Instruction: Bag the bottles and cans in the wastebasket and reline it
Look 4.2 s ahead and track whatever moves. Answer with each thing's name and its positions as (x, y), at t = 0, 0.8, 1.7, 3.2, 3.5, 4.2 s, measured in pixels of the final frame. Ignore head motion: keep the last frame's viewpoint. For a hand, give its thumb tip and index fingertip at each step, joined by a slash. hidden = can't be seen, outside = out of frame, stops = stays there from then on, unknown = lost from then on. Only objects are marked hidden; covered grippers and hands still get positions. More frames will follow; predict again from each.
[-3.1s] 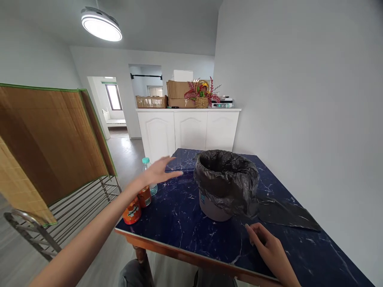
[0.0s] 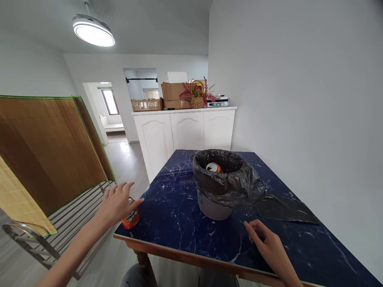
orange soda can: (130, 216) (226, 153) (223, 168) stops
black trash bag: (224, 178) (224, 178) (224, 178) (221, 176) (220, 176) (216, 175)
left hand: (141, 198)/(134, 184) (232, 155)/(221, 139) (170, 204)/(168, 195) (197, 153)/(197, 157) unknown
right hand: (245, 225)/(249, 236) (245, 224)/(249, 235) (245, 224)/(248, 235) (246, 167)/(240, 170) (240, 163)/(233, 166) (240, 155)/(246, 161)

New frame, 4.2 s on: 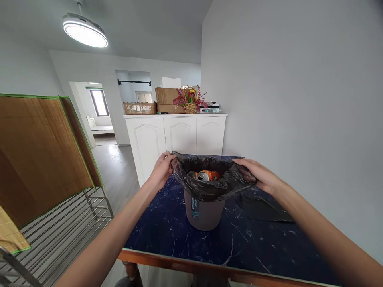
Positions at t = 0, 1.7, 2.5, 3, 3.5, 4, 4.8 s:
black trash bag: (210, 180) (204, 150) (206, 149) (207, 141) (205, 133) (185, 89) (157, 222)
left hand: (178, 155)/(170, 158) (183, 123)/(183, 125) (184, 121)/(184, 123) (188, 110)/(186, 113) (176, 89)/(171, 96) (98, 27)/(91, 30) (74, 174)/(56, 182)

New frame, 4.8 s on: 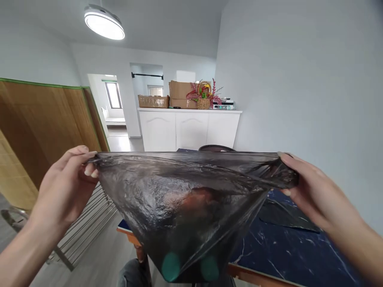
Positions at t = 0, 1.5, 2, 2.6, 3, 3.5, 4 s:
black trash bag: (189, 209) (183, 232) (179, 246) (183, 238) (187, 237) (189, 237) (189, 240)
left hand: (102, 156)/(87, 162) (153, 171)/(149, 173) (181, 192)/(176, 185) (183, 215)/(178, 196) (158, 183)/(160, 189) stops
right hand: (279, 158)/(276, 162) (195, 212)/(195, 183) (172, 206)/(172, 206) (186, 200)/(185, 203) (231, 184)/(238, 202) (240, 209)/(229, 202) (228, 266)/(231, 232)

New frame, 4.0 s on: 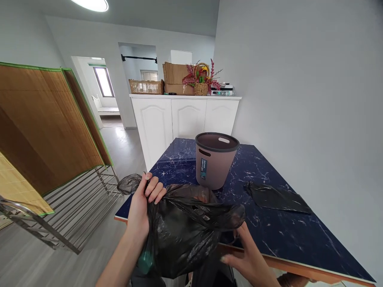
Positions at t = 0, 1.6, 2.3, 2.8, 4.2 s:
black trash bag: (184, 228) (186, 233) (186, 237) stops
left hand: (148, 174)/(149, 181) (182, 208)/(184, 219) (191, 214)/(194, 210) (181, 199)/(179, 215) (184, 190)/(187, 208)

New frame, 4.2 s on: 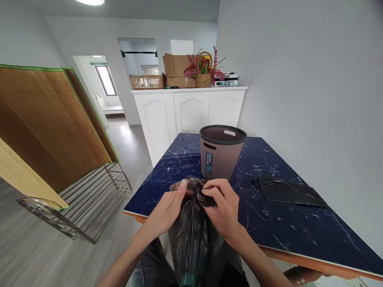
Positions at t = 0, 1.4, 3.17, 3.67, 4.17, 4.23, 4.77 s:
black trash bag: (191, 231) (192, 224) (290, 163) (268, 156) (262, 160) stops
black trash bag: (290, 191) (290, 191) (290, 191) (290, 191) (290, 191) (290, 191) (279, 192)
left hand: (189, 184)/(193, 202) (188, 180)/(194, 183) (174, 187)/(175, 188) stops
right hand: (208, 192)/(202, 198) (206, 219)/(210, 229) (304, 148)/(312, 154) (275, 145)/(279, 151) (270, 160)/(278, 157) (272, 168)/(279, 164) (265, 200)/(266, 193)

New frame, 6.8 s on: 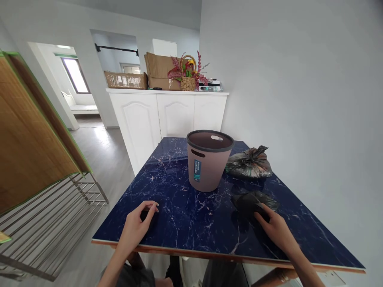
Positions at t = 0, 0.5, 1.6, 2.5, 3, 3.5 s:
black trash bag: (253, 206) (190, 206) (172, 196) (174, 224) (163, 241) (171, 254)
left hand: (157, 205)/(157, 207) (153, 208)/(155, 210) (166, 218)/(161, 222) (171, 236)/(159, 219) (127, 202)/(126, 203) (166, 215)/(152, 202)
right hand: (254, 212)/(251, 208) (193, 205)/(186, 199) (178, 181)/(173, 181) (193, 214)/(191, 217) (200, 270)/(194, 282) (182, 236)/(183, 229)

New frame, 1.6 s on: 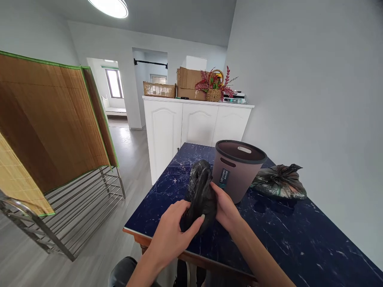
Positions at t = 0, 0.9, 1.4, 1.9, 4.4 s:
black trash bag: (200, 196) (212, 222) (202, 236) (221, 248) (217, 210)
left hand: (201, 215)/(194, 218) (213, 231)/(198, 213) (176, 191)/(168, 193) (220, 207)/(203, 194) (188, 177)/(180, 140)
right hand: (207, 182)/(201, 183) (232, 215)/(232, 217) (238, 274)/(233, 284) (227, 232)/(230, 225) (205, 209)/(192, 196)

